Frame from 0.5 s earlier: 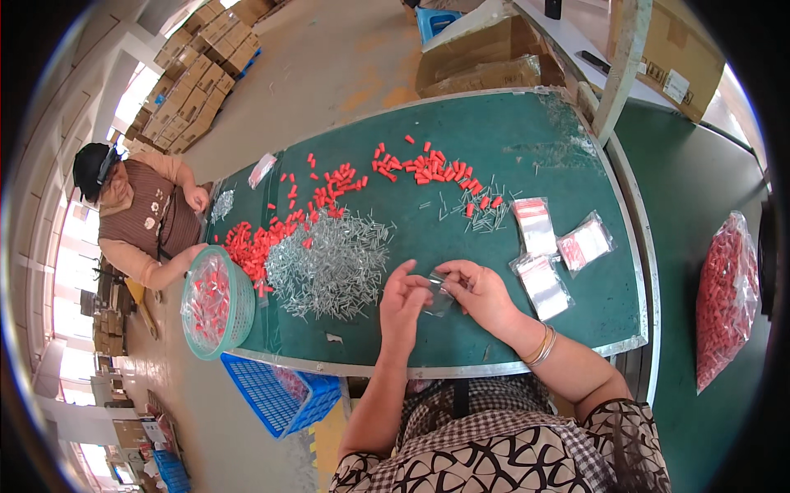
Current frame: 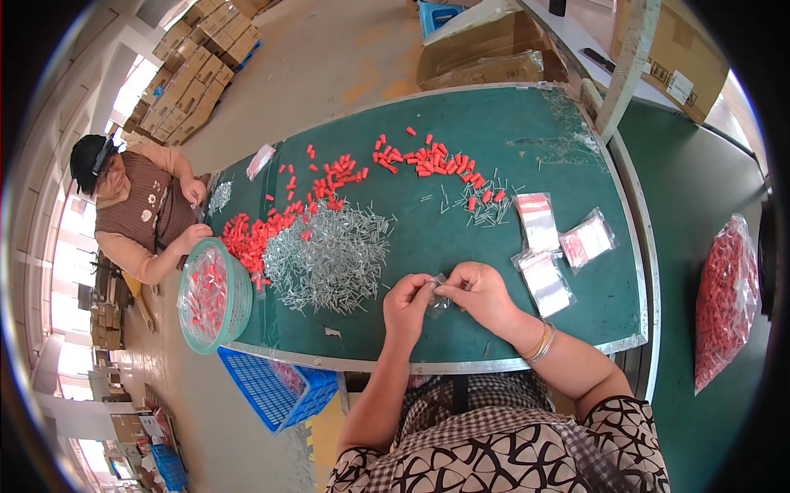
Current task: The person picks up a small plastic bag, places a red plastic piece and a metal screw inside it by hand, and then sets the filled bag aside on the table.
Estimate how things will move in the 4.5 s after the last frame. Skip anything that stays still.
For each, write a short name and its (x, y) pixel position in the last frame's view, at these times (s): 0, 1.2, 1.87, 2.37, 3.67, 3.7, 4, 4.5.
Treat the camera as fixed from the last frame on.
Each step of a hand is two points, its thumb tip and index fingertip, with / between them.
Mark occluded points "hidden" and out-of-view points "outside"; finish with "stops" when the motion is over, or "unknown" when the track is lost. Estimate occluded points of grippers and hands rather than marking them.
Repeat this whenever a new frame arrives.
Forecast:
small clear plastic zip bag: (439, 292) (440, 289) (438, 283) (442, 271) (440, 307) (440, 307) (442, 302) (442, 298)
left hand: (429, 285)/(433, 281) (431, 283)/(434, 278) (432, 287)/(429, 283) (431, 283)/(430, 286) (425, 305)/(427, 305) (426, 305)/(427, 304) (427, 301)/(429, 303) (355, 286)/(347, 276)
right hand: (440, 292)/(453, 295) (447, 290)/(453, 291) (447, 290)/(450, 287) (454, 279)/(461, 279) (439, 333)/(425, 292) (438, 333)/(425, 291) (437, 326)/(428, 286) (438, 325)/(432, 286)

